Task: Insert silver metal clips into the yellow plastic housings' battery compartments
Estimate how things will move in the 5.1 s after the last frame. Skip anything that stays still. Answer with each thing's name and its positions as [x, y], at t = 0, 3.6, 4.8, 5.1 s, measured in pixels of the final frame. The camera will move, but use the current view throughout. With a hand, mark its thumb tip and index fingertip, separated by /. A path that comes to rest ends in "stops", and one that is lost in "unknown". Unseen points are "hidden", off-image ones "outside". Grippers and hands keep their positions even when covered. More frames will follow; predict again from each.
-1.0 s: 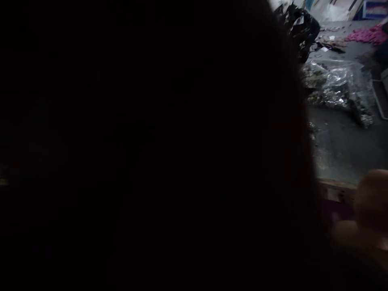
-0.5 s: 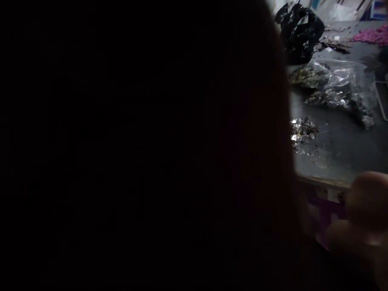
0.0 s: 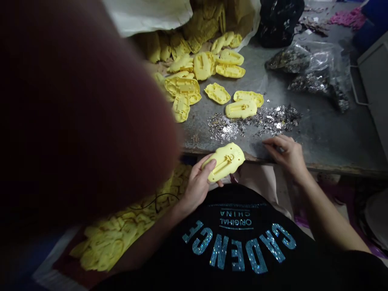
yellow plastic housing: hidden [226, 160] [252, 166] [241, 187]
right hand: [265, 142]/[263, 143] [251, 157]/[247, 142] [264, 161]/[261, 144] [239, 179]/[231, 169]

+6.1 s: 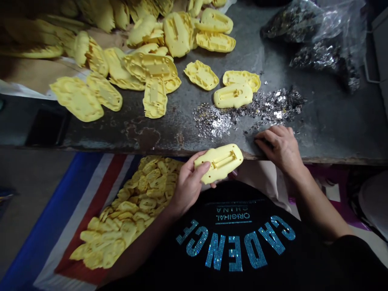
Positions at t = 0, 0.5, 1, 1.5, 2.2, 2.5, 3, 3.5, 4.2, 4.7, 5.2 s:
yellow plastic housing: [219, 163] [226, 162] [218, 163] [223, 162] [231, 162] [240, 164] [240, 170] [239, 173] [240, 171] [240, 174] [242, 176]
small silver metal clip: hidden hidden hidden hidden [290, 134] [287, 136] [264, 161] [261, 162] hidden hidden hidden
left hand: [212, 161]/[211, 154] [217, 161]/[218, 149] [210, 161]/[211, 153] [217, 159]/[215, 151] [227, 158]/[223, 151] [236, 160]/[231, 153] [231, 169]/[233, 156] [230, 172]/[235, 158] [230, 169]/[235, 156] [234, 178]/[234, 159] [240, 187]/[237, 162]
right hand: [256, 139]/[256, 140] [250, 159]/[250, 158] [258, 146]/[256, 149] [296, 139]/[292, 139] [293, 136]/[290, 138] [291, 141]/[288, 142] [267, 168]/[263, 169] [265, 167]/[260, 168] [270, 168]/[259, 165] [263, 164]/[259, 159] [259, 169]/[258, 158]

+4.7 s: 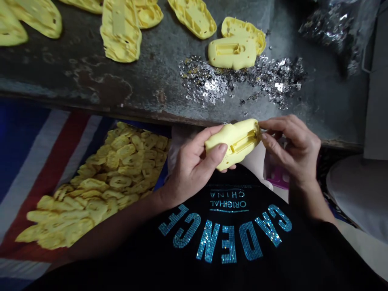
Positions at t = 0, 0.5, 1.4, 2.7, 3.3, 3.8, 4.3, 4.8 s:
yellow plastic housing: [233, 144] [235, 147] [234, 140] [218, 137] [230, 141] [230, 144] [231, 143] [235, 148]
small silver metal clip: hidden hidden hidden [265, 118] [259, 130] [253, 134] hidden hidden
left hand: [228, 146]/[228, 128] [233, 157]/[230, 133] [233, 150]/[227, 125] [213, 132]/[211, 123] [222, 138]/[224, 126] [224, 143]/[224, 128] [224, 138]/[225, 128] [236, 156]/[230, 134]
right hand: [259, 135]/[256, 129] [255, 139]/[253, 130] [250, 137]/[255, 139] [269, 125]/[268, 123] [259, 137]/[257, 137] [257, 142]/[250, 140] [261, 145]/[250, 138] [254, 143]/[261, 133]

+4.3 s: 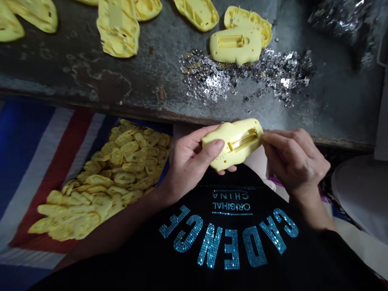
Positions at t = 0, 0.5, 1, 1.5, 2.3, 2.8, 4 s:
yellow plastic housing: [233, 143] [238, 148] [241, 149] [239, 147] [271, 181] [273, 187] [243, 156]
left hand: [226, 138]/[228, 126] [239, 157]/[233, 133] [238, 162]/[236, 136] [237, 159]/[234, 133] [260, 229]/[271, 146] [252, 230]/[285, 154] unknown
right hand: [265, 145]/[254, 138] [257, 143]/[265, 132] [262, 142]/[265, 129] [262, 141]/[264, 127] [278, 165]/[285, 142] [279, 166]/[292, 144] [251, 154]/[255, 135]

